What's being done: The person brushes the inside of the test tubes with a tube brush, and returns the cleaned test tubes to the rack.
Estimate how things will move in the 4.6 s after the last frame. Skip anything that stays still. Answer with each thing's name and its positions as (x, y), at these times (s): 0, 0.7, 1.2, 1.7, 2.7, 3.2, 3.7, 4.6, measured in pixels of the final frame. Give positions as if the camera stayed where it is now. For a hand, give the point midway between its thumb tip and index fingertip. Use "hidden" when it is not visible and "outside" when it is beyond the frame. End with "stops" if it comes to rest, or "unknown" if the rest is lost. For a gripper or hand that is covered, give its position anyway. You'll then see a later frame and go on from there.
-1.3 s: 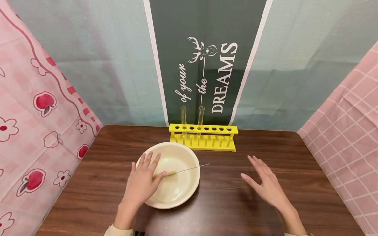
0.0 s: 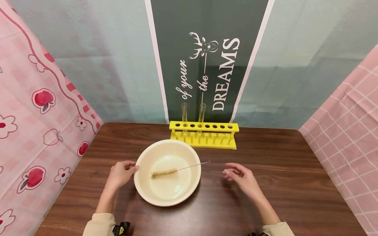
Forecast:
cream plastic basin: (168, 172) (171, 173) (185, 174) (199, 175) (209, 178) stops
wire-handled tube brush: (176, 170) (180, 171) (192, 172) (206, 173) (216, 175) stops
left hand: (139, 168) (143, 168) (157, 170) (172, 171) (182, 174) (182, 173) (182, 173) (178, 168)
right hand: (230, 170) (234, 164) (245, 161) (251, 162) (252, 166) (252, 169) stops

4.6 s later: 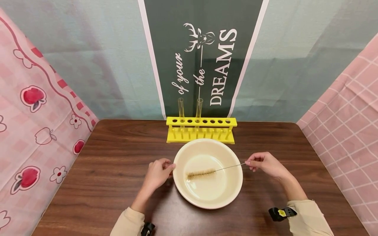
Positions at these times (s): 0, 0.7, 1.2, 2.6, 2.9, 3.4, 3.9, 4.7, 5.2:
clear glass test tube: (181, 115) (181, 115) (181, 115) (181, 115) (181, 115) (181, 116) (180, 109) (174, 99) (172, 116)
left hand: (176, 165) (170, 139) (175, 127) (185, 111) (185, 112) (185, 113) (184, 105) (179, 98) (179, 115)

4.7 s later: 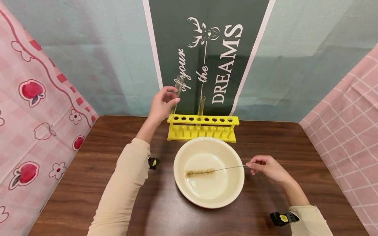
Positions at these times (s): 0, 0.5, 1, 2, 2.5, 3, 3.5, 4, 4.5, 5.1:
wire-handled tube brush: (215, 170) (216, 170) (216, 170) (217, 170) (216, 170) (222, 169) (229, 160) (227, 157) (225, 158) (219, 158)
clear glass test tube: (176, 96) (174, 114) (171, 134) (162, 149) (162, 151) (163, 155) (163, 156) (165, 158) (167, 158) (171, 157)
left hand: (181, 95) (181, 113) (181, 135) (176, 150) (176, 153) (176, 157) (175, 160) (177, 161) (179, 161) (184, 158)
right hand: (253, 168) (255, 168) (254, 167) (255, 164) (254, 167) (261, 165) (272, 161) (269, 159) (268, 159) (259, 159)

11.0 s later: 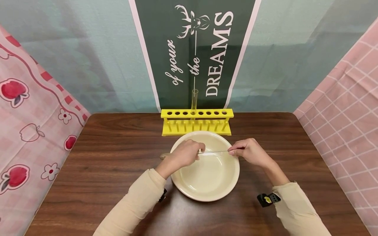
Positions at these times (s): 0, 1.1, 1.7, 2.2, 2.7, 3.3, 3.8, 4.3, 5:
wire-handled tube brush: (194, 153) (198, 154) (199, 155) (199, 155) (198, 155) (198, 155) (198, 155) (198, 155) (210, 154)
clear glass test tube: (189, 154) (192, 155) (191, 156) (191, 156) (190, 156) (189, 156) (189, 157) (186, 157) (182, 159)
left hand: (206, 156) (208, 156) (208, 158) (207, 158) (205, 157) (203, 159) (200, 160) (199, 159) (193, 161)
right hand: (233, 154) (237, 152) (239, 152) (239, 152) (240, 151) (242, 151) (242, 151) (244, 151) (256, 151)

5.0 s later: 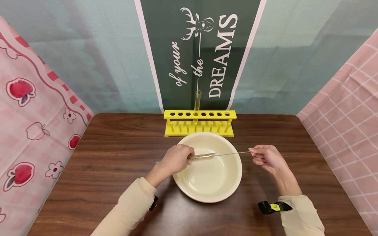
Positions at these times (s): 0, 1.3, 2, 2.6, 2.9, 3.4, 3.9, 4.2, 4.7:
wire-handled tube brush: (213, 155) (216, 157) (213, 155) (207, 155) (198, 156) (190, 157) stops
clear glass test tube: (184, 159) (175, 161) (174, 159) (177, 158) (182, 157) (185, 157) stops
left hand: (196, 162) (183, 164) (183, 163) (186, 162) (193, 162) (194, 160) (193, 157) (195, 157) (196, 161)
right hand: (258, 152) (262, 162) (257, 160) (247, 159) (239, 159) (230, 159) (230, 159) (233, 157) (233, 158)

